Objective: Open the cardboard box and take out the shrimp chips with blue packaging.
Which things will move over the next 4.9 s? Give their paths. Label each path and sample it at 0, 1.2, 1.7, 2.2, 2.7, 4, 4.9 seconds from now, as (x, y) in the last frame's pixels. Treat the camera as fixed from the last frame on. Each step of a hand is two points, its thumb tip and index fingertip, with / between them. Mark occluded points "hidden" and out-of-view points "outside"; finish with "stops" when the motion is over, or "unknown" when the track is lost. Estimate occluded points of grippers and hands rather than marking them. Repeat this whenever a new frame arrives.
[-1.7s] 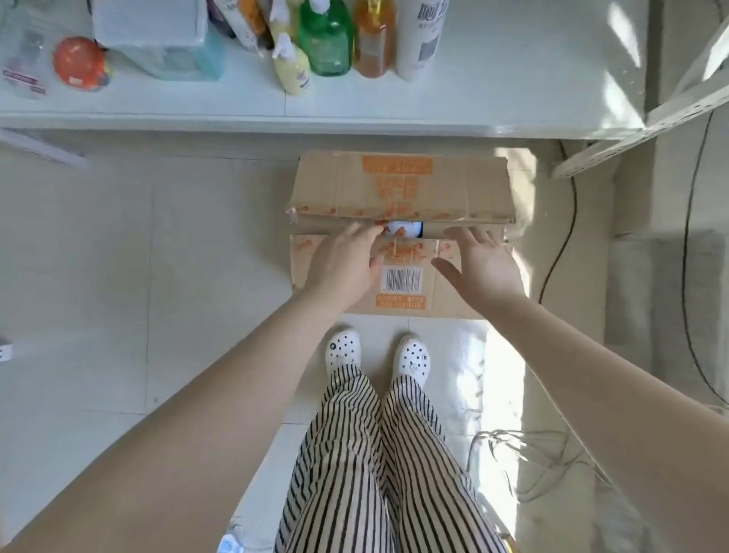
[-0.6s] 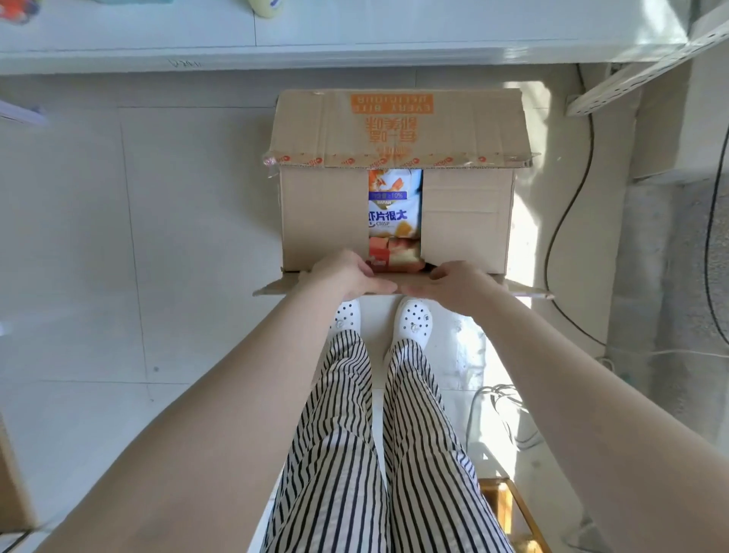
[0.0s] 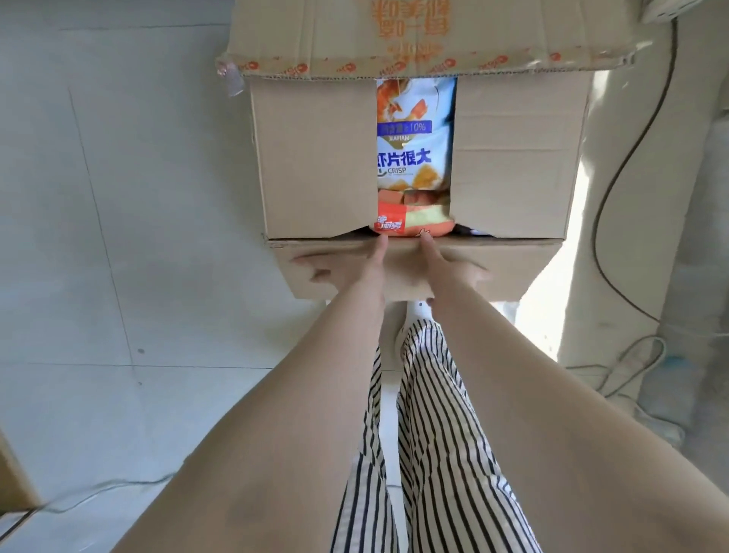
cardboard box: (416, 143) (419, 134) (415, 129) (414, 137) (413, 178) (405, 218) (411, 210)
left hand: (379, 231)/(327, 270) (362, 238)/(291, 263) (340, 176)/(261, 246) (402, 233)/(392, 233) (400, 278)/(390, 275) outside (328, 12)/outside
right hand: (425, 234)/(483, 269) (428, 234)/(435, 261) (494, 188)/(533, 252) (421, 230)/(418, 243) (420, 281)/(420, 286) outside outside

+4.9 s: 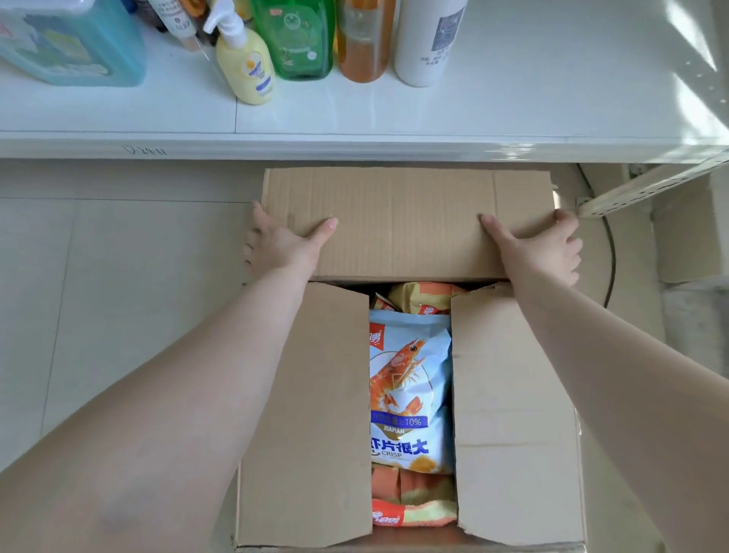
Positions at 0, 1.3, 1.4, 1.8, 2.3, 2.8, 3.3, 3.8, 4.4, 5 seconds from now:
cardboard box: (410, 393) (412, 350) (410, 351) (411, 354) (391, 372) (357, 371) (361, 356) (389, 360) (394, 349) (481, 366)
left hand: (332, 218)/(253, 203) (387, 215)/(312, 179) (386, 218)/(312, 182) (355, 297)/(268, 269) (326, 355)/(254, 321) (119, 380)/(102, 403) (231, 391)/(205, 372) (225, 396)/(209, 377) (455, 380)/(448, 369) (668, 342)/(618, 310)
right hand: (487, 210)/(558, 215) (441, 217)/(510, 180) (442, 221)/(510, 186) (395, 259)/(428, 239) (307, 292)/(327, 318) (179, 349)/(261, 315) (196, 358)/(250, 319) (235, 352)/(254, 324) (446, 411)/(530, 378) (706, 493)/(678, 470)

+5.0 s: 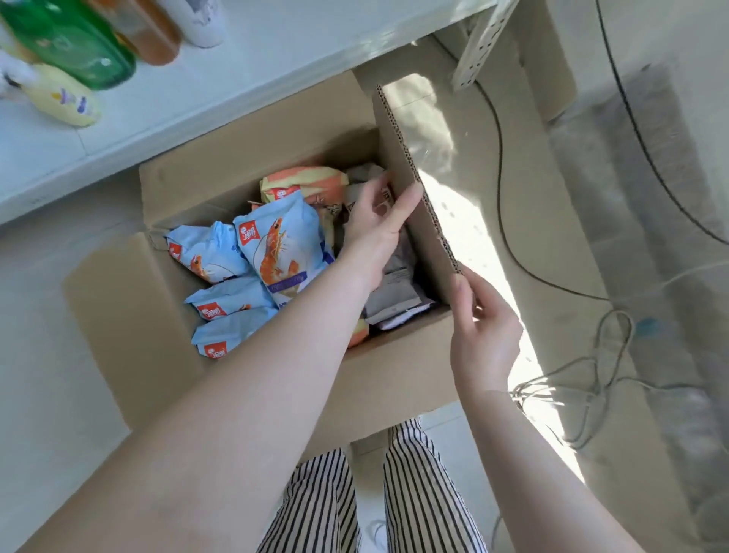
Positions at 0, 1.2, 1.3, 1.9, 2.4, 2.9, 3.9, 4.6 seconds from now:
cardboard box: (302, 257) (306, 257) (309, 260) (332, 263) stops
blue shrimp chips bag: (285, 245) (285, 245) (285, 245) (287, 258) (293, 257) (296, 254) (289, 263) (280, 285)
blue shrimp chips bag: (231, 332) (231, 332) (231, 332) (231, 332) (249, 340) (245, 334) (220, 289) (214, 304)
left hand: (419, 185)/(402, 175) (372, 227)/(366, 215) (323, 245)/(318, 233) (246, 291)/(234, 278) (258, 336)/(244, 305) (241, 318)/(231, 294) (215, 301)/(184, 262) (214, 334)/(204, 297)
right hand: (461, 277)/(453, 270) (430, 260)/(446, 230) (399, 265)/(414, 231) (279, 278)/(324, 251) (278, 276)/(321, 254) (284, 276)/(322, 248) (281, 276)/(311, 262) (264, 313)/(313, 263)

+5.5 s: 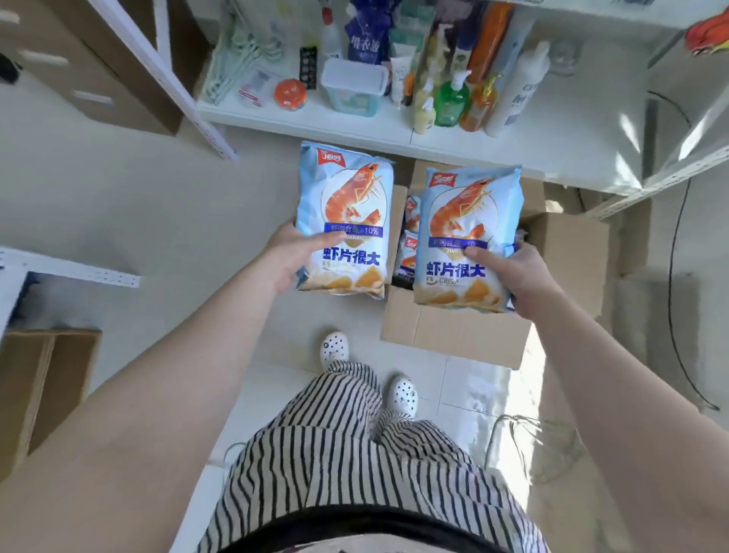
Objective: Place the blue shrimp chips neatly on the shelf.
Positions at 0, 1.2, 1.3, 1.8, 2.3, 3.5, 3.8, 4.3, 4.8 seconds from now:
blue shrimp chips bag: (465, 237) (166, 81) (158, 56) outside outside outside outside outside outside
blue shrimp chips bag: (344, 221) (20, 78) (20, 56) outside outside outside outside outside outside
left hand: (344, 240)/(340, 228) (15, 93)/(19, 86) (11, 69)/(19, 63) outside outside outside outside outside outside
right hand: (464, 253)/(474, 245) (160, 94)/(187, 84) (153, 66)/(180, 58) outside outside outside outside outside outside

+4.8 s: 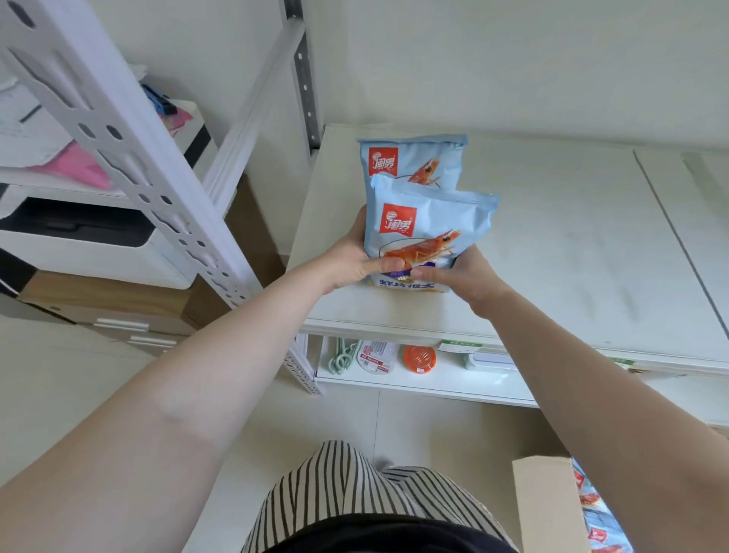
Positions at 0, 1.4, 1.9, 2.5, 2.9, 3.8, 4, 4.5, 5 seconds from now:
blue shrimp chips bag: (424, 231) (390, 124) (380, 101) (377, 98) (377, 98) (379, 98) (380, 97) (379, 96) (378, 128)
left hand: (410, 263)/(391, 219) (364, 120)/(367, 117) (355, 102)/(356, 98) (375, 137)/(362, 114) (369, 136)/(358, 115) (379, 152)/(357, 105) (376, 153)/(359, 111) (377, 140)/(342, 101) (380, 204)/(368, 166)
right hand: (411, 278)/(417, 242) (385, 140)/(408, 117) (373, 121)/(399, 94) (380, 145)/(401, 104) (378, 141)/(392, 119) (388, 73)/(403, 83) (390, 73)/(405, 85) (395, 90)/(414, 88) (415, 193)/(431, 170)

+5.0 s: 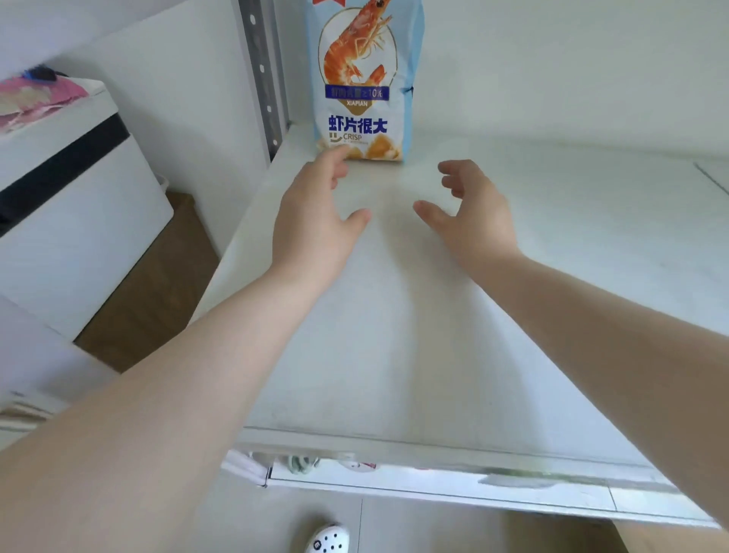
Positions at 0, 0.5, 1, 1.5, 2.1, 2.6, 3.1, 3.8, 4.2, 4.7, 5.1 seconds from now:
left hand: (365, 211)/(344, 150) (365, 461)/(387, 318) unknown
right hand: (420, 197)/(443, 164) (546, 501)/(574, 367) unknown

